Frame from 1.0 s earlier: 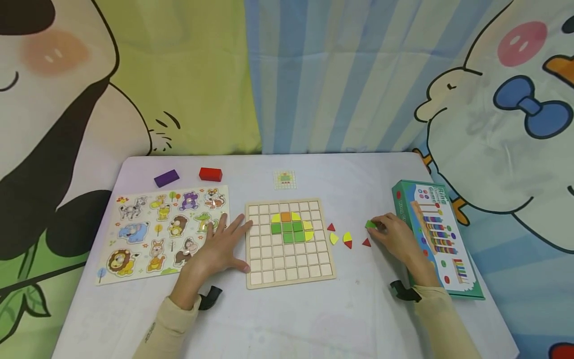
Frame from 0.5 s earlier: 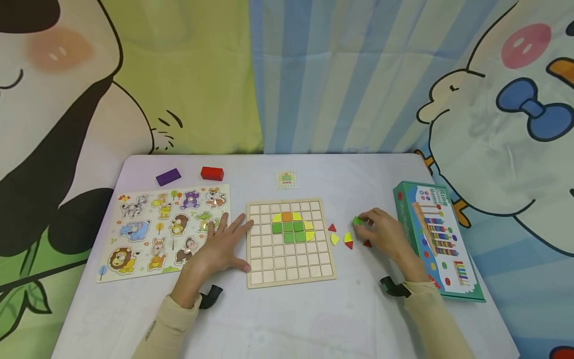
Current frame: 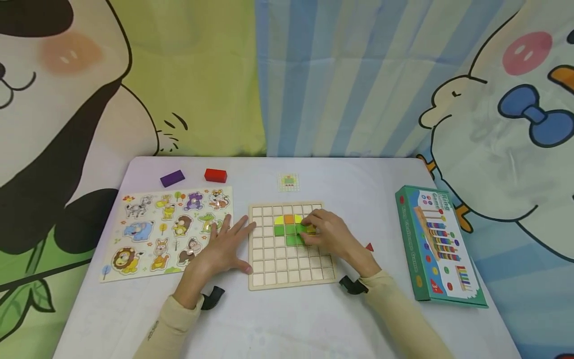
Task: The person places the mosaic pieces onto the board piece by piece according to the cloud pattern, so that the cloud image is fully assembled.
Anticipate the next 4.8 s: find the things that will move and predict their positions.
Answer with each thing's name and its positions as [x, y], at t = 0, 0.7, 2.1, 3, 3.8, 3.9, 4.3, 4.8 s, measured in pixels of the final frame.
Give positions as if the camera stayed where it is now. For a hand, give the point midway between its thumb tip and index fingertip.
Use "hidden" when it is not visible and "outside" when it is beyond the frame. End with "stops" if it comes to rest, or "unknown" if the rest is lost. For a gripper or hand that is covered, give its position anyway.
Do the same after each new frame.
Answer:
green square tile: [304, 229] [281, 241] stops
right hand: [301, 232] [277, 243] [344, 240] [349, 243] [349, 242] [348, 242] [349, 241] [346, 238]

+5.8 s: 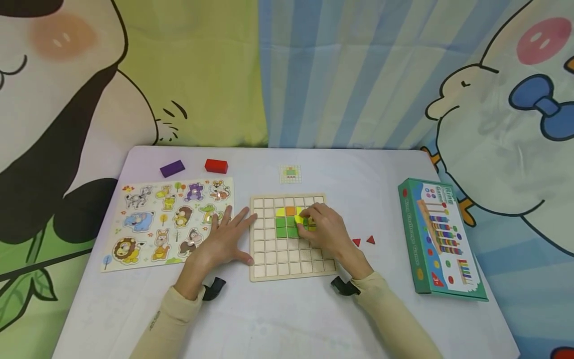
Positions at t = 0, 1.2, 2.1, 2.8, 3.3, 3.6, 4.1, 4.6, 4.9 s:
yellow quarter-circle tile: [299, 219] [271, 221] stops
right hand: [299, 222] [270, 223] [269, 223] [265, 227] [263, 227] [264, 228] [267, 225] stops

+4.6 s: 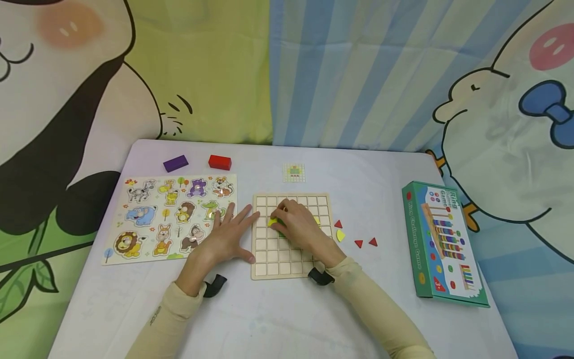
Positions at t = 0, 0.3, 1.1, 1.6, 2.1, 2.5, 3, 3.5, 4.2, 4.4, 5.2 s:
yellow quarter-circle tile: [340, 235] [340, 235] [340, 235] [341, 235] [342, 234] [342, 233] [337, 230] [299, 229] [273, 231] stops
right hand: [269, 224] [271, 224] [345, 225] [340, 240] [341, 238] [341, 238] [337, 234] [300, 231] [272, 233] [272, 233] [284, 233]

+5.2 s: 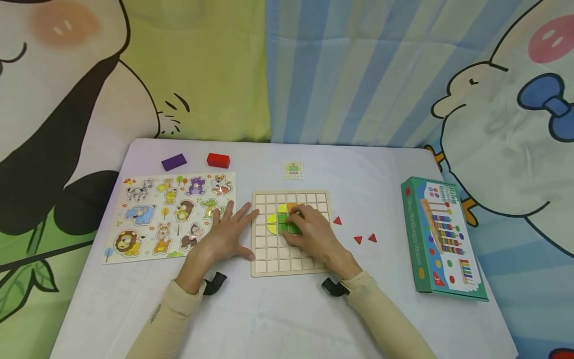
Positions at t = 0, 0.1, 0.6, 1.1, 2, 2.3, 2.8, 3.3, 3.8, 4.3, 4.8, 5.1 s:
red triangle tile: [358, 239] [358, 239] [358, 239] [358, 239] [345, 233] [309, 233] [284, 242] stops
right hand: [283, 230] [291, 228] [343, 227] [357, 239] [345, 236] [308, 235] [281, 243] [283, 244] [330, 221] [336, 222] stops

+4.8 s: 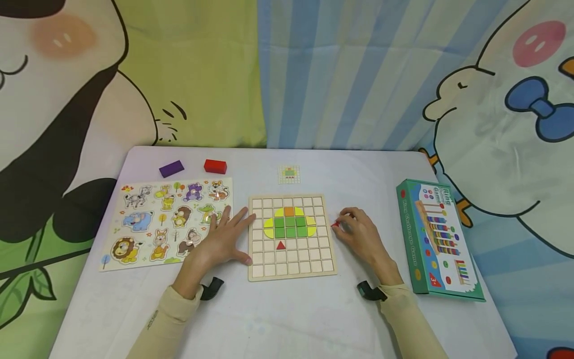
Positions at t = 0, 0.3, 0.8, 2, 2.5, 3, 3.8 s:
red triangle tile: [335, 225] [335, 225] [312, 227] [291, 245] stops
right hand: [334, 227] [334, 226] [310, 231] [302, 240] [359, 237] [368, 241] [361, 238]

